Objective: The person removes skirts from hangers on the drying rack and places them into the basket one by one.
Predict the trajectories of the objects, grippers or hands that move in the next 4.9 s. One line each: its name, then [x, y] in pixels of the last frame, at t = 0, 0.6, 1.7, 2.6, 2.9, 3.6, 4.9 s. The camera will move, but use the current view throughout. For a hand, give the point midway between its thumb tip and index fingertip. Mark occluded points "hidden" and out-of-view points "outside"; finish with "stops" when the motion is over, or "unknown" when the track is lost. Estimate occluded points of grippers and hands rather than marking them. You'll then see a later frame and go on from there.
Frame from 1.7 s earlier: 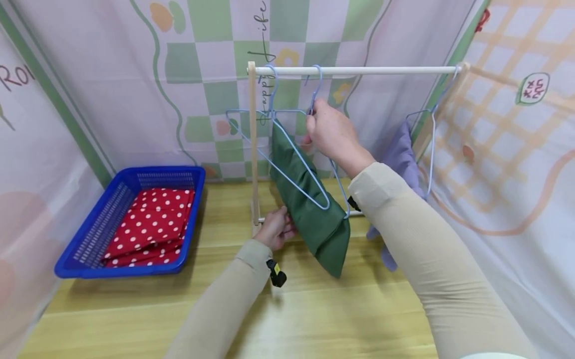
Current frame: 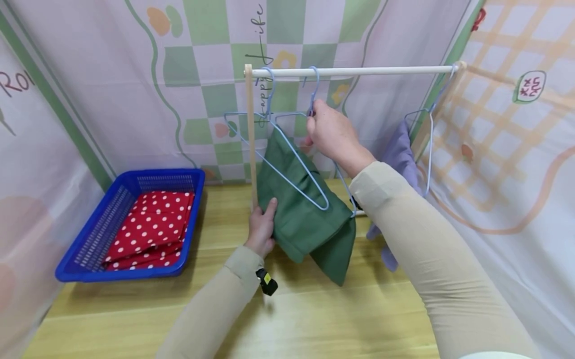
green skirt: [304, 207] [308, 211] [298, 217] [286, 218] [283, 218] [273, 221] [212, 237]
left hand: [285, 200] [285, 199] [263, 204] [242, 210] [235, 214] [214, 225] [129, 195]

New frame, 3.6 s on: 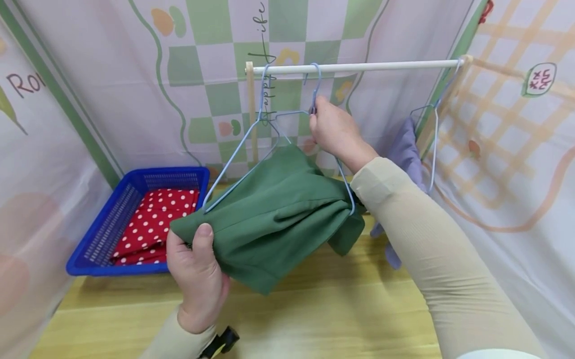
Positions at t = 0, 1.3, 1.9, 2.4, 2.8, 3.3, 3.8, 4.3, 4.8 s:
green skirt: [271, 217] [209, 232] [140, 239] [128, 234] [118, 230] [108, 232] [101, 234] [121, 229] [150, 204]
left hand: [215, 222] [130, 191] [93, 168] unknown

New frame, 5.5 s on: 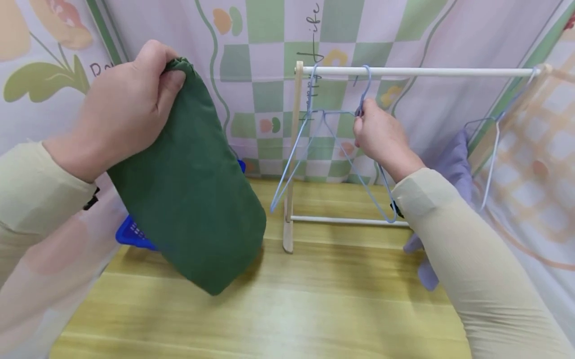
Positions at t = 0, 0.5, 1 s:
green skirt: [190, 184] [163, 195] [168, 173]
left hand: [189, 73] [187, 106] [174, 96]

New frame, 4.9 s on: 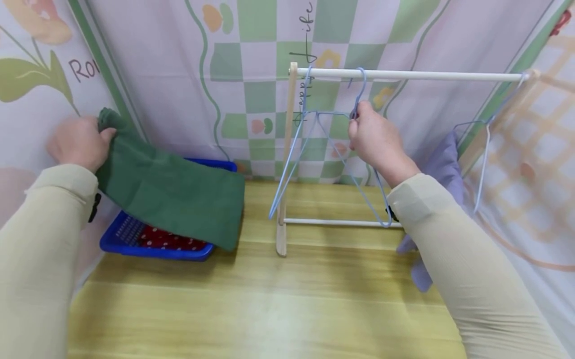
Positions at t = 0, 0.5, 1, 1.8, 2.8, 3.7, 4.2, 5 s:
green skirt: [171, 189] [173, 197] [171, 199] [172, 207] [194, 213] [192, 217] [192, 218] [176, 209]
left hand: [118, 134] [121, 149] [124, 154] [147, 159] [204, 190] [217, 195] [218, 198] [223, 183]

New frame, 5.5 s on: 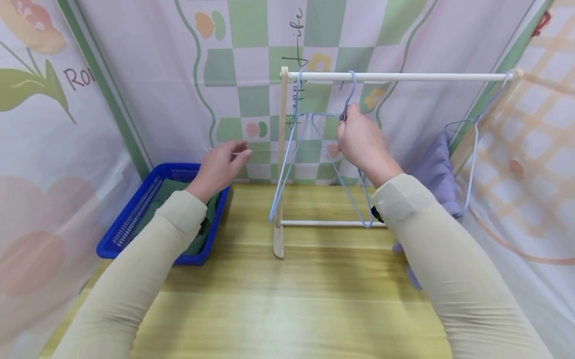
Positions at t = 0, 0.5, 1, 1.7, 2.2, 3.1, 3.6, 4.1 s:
left hand: [261, 147] [289, 125] [299, 134] [299, 138] [299, 141] stops
right hand: [354, 119] [354, 119] [354, 120] [355, 116] [368, 109] [480, 107] [482, 121] [482, 136]

